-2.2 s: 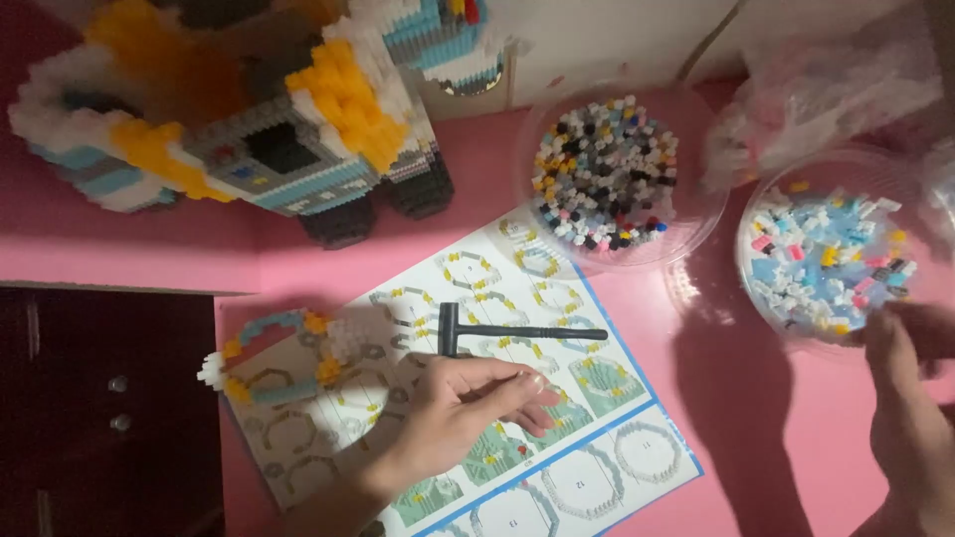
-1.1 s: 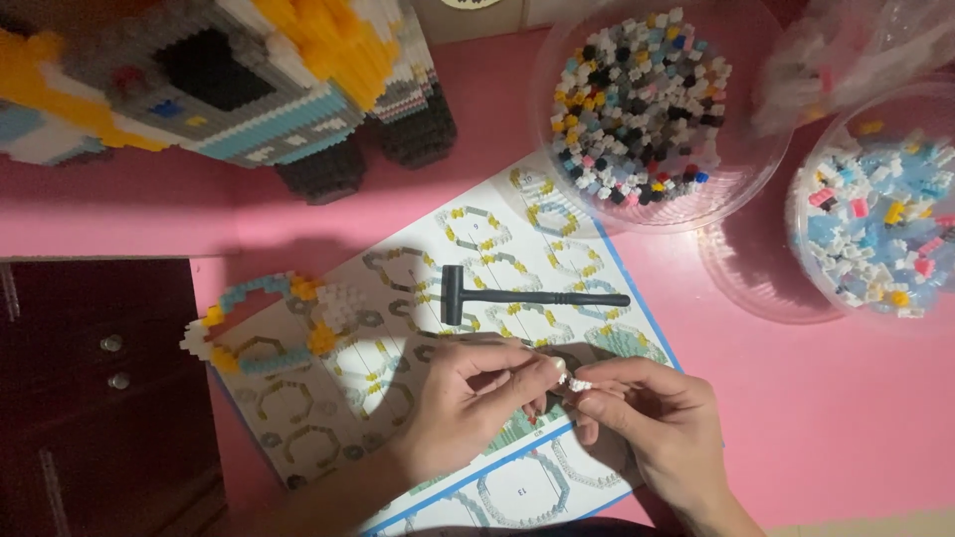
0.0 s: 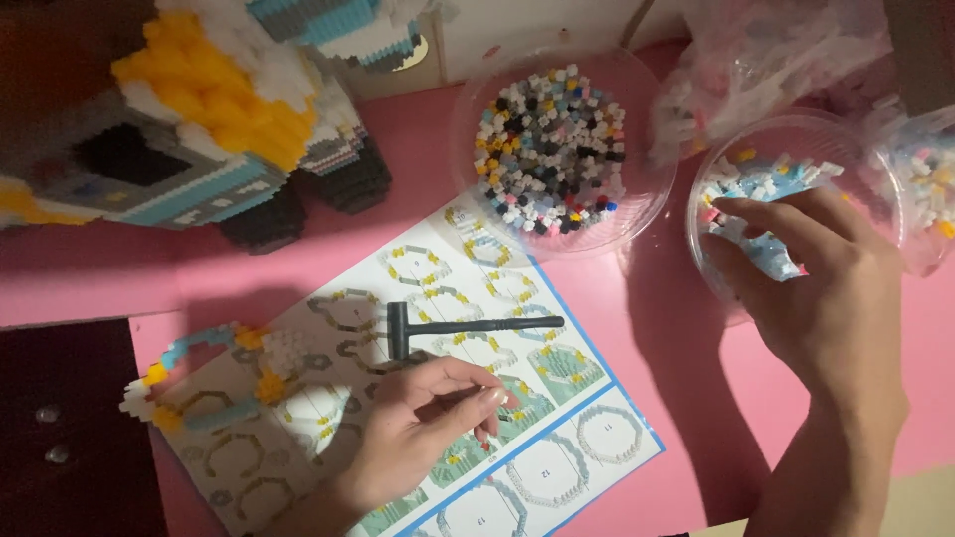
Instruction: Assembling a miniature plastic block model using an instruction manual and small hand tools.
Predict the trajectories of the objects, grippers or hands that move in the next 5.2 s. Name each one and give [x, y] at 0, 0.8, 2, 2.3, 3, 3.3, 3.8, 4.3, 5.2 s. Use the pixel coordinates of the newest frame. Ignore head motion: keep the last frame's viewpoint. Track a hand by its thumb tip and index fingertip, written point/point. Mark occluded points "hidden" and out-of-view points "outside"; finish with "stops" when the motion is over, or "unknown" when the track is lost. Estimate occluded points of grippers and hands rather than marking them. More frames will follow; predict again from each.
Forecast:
white block strip assembly: [503, 397] [503, 397] [487, 375] [482, 388] stops
left hand: [491, 397]/[500, 394] [491, 395]/[500, 394] [477, 378]/[494, 377] [476, 381]/[485, 388] [481, 386]/[498, 391] stops
right hand: [710, 236]/[719, 208] [763, 212]/[757, 201] [805, 224]/[792, 204] [584, 441]/[571, 429] [523, 389]/[513, 387] [517, 396]/[514, 395] [516, 394]/[513, 392] [517, 394]/[515, 391] [504, 393]/[509, 397]

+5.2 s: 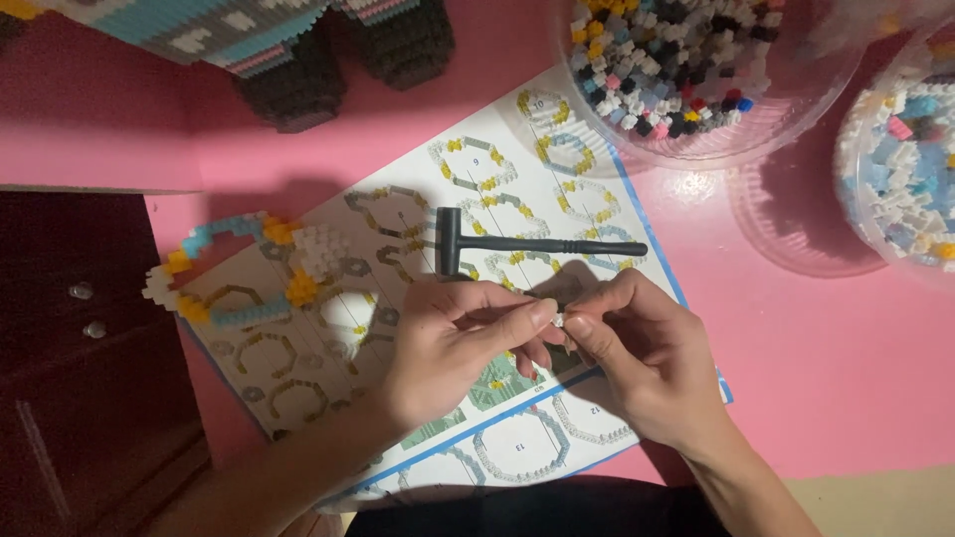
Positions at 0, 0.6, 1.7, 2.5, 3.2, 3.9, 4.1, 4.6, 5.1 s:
white block strip assembly: [555, 319] [563, 328] [558, 315] [532, 300] [543, 303] [542, 300] [539, 310] [510, 366] hidden
left hand: [549, 315]/[556, 323] [561, 341]/[561, 321] [548, 320]/[559, 318] [516, 299]/[539, 293] [526, 299]/[555, 295] [524, 304]/[549, 297] [527, 309]/[541, 308] [510, 347]/[538, 370] [557, 348]/[557, 363]
right hand: [573, 324]/[578, 329] [583, 333]/[585, 329] [568, 333]/[576, 331] [693, 116]/[684, 101] [722, 99]/[720, 91] [693, 99]/[711, 113] [722, 98]/[720, 81] [601, 339]/[598, 301] [567, 373]/[569, 310]

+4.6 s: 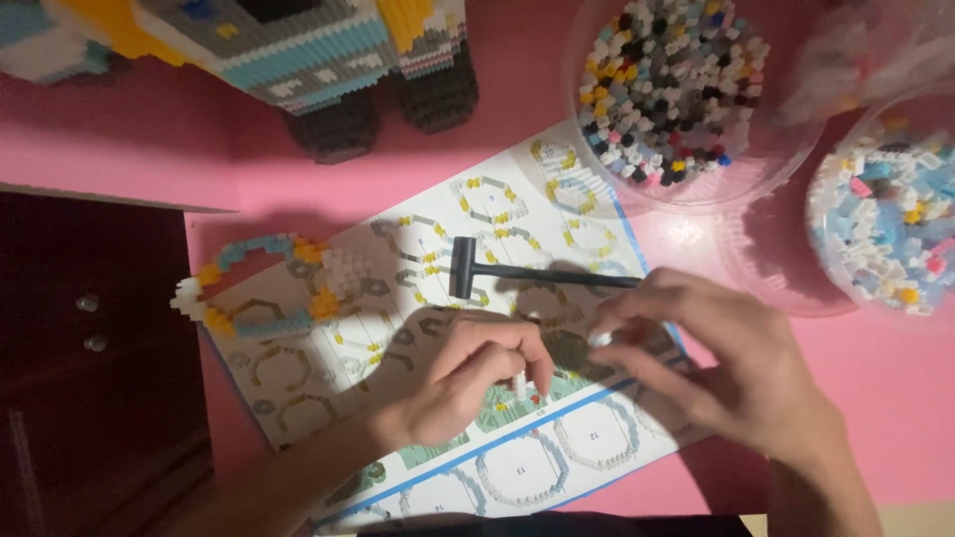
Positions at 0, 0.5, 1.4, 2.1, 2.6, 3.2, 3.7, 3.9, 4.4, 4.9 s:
white block strip assembly: [521, 385] hidden hidden [579, 332] [592, 356] [591, 349] [590, 350] [587, 350] [583, 353] [577, 351]
small white block: [601, 339] hidden hidden hidden [629, 345] [608, 354] [601, 350] [603, 354] [594, 356] [590, 355]
left hand: [522, 366]/[547, 389] [567, 367]/[565, 382] [758, 125]/[698, 127] [563, 332]/[606, 324] [577, 357]/[595, 352] [578, 353]/[592, 349] [576, 352]/[592, 352] [575, 353]/[592, 351] [572, 357]/[588, 355] [568, 355]/[582, 350]
right hand: [608, 359]/[606, 324] [577, 390]/[580, 331] [684, 381]/[686, 370] [668, 366]/[663, 359] [626, 358]/[628, 332] [608, 372]/[604, 352] [604, 366]/[603, 358] [611, 369]/[603, 353] [605, 366]/[594, 363] [601, 363]/[594, 366]

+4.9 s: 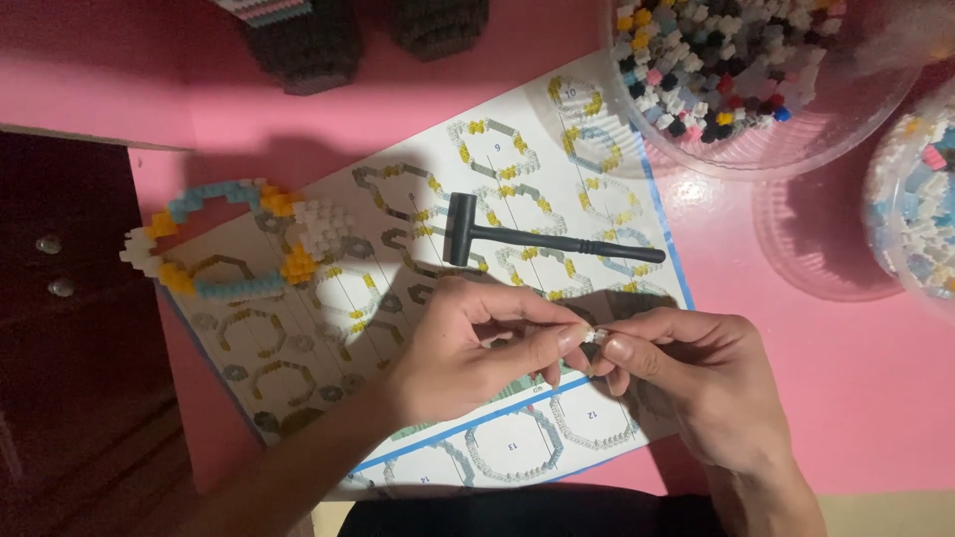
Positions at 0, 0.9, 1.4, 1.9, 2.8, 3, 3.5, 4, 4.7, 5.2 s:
white block strip assembly: [588, 336] [587, 337] [587, 339] [577, 352] [605, 356] [604, 356] [603, 353] [594, 344] [577, 341] [579, 342]
left hand: [578, 341]/[593, 334] [580, 341]/[592, 339] [578, 348]/[592, 340] [583, 355]/[592, 347] [602, 364]/[607, 351] [603, 365]/[609, 351] [601, 364]/[606, 349] [603, 350]/[607, 337] [578, 343]/[585, 328] [584, 345]/[592, 327]
right hand: [611, 346]/[602, 348] [607, 348]/[599, 344] [603, 353]/[601, 348] [600, 361]/[603, 353] [626, 370]/[629, 359] [625, 368]/[628, 361] [624, 371]/[626, 360] [602, 369]/[607, 352] outside outside

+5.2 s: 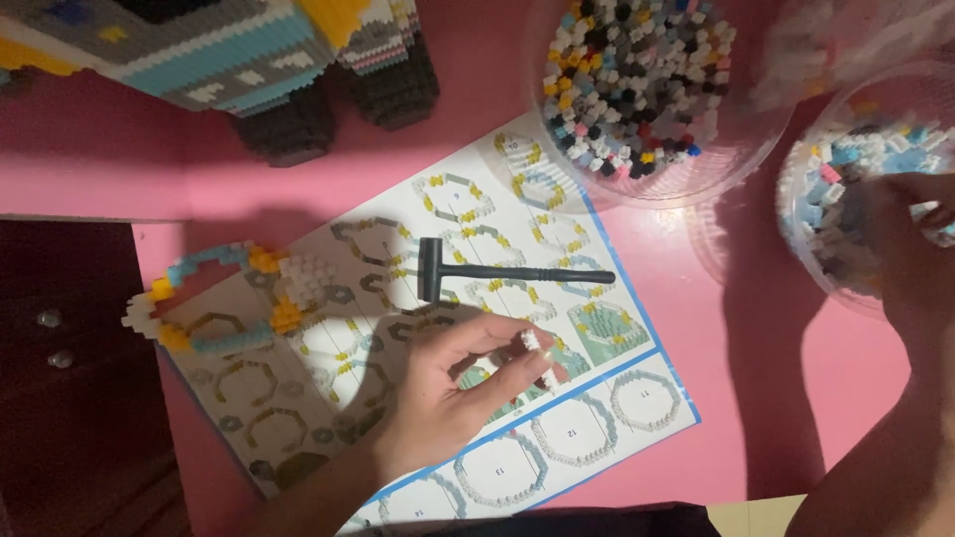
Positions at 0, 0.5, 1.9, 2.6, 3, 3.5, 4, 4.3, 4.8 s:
white block strip assembly: [539, 359] [541, 362] [543, 372] [539, 369] [543, 373] [545, 387] stops
short white block: hidden [802, 328] [563, 365] [560, 368] [568, 361] [561, 358] stops
left hand: [541, 361]/[550, 345] [544, 362]/[555, 351] [547, 369]/[558, 369] [545, 366]/[557, 366] [554, 374]/[563, 371] [556, 390]/[560, 387] stops
right hand: [877, 189]/[868, 192] [834, 344]/[768, 339] [565, 385]/[565, 354] [557, 383]/[558, 364] [570, 365]/[564, 359] [573, 367]/[562, 358] [571, 362]/[554, 360] [568, 362]/[552, 367] [566, 364]/[550, 368]

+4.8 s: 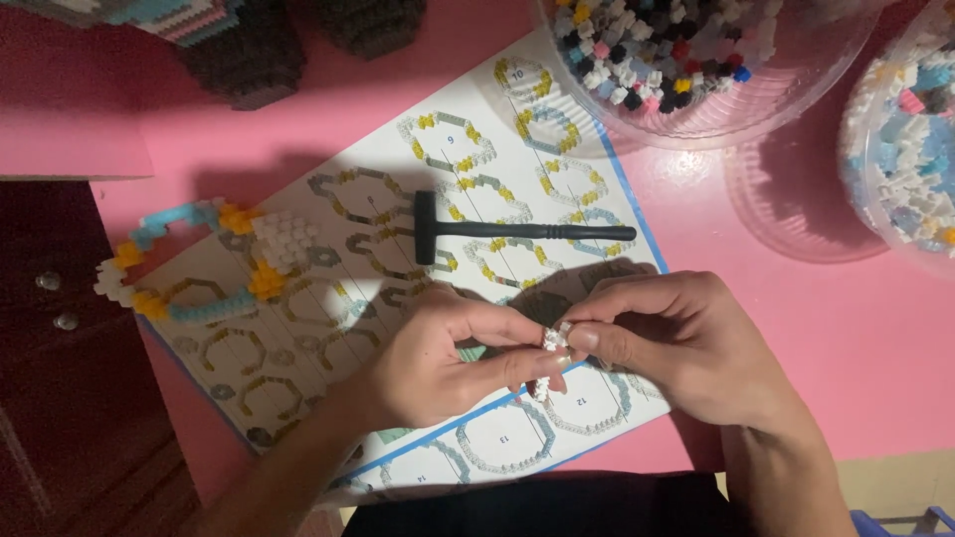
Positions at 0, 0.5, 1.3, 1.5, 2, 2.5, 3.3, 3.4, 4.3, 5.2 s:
short white block: [564, 328] [563, 332] [559, 334] [559, 336] [563, 334] [562, 333] [559, 327] [558, 325] [556, 324] [572, 348]
left hand: [556, 368]/[566, 363] [555, 369]/[562, 378] [556, 370]/[559, 394] [556, 374]/[562, 391] [557, 369]/[566, 366] [555, 369]/[555, 356] [557, 364]/[562, 353] [559, 361]/[561, 349] [553, 359]/[558, 341] [564, 355]/[537, 366]
right hand: [574, 335]/[555, 338] [571, 338]/[559, 347] [565, 341]/[555, 349] [572, 345]/[557, 342] [577, 342]/[558, 336] [576, 339]/[557, 338] [566, 337]/[558, 351] [563, 336]/[552, 347] [560, 335]/[549, 345] [576, 360]/[575, 346]

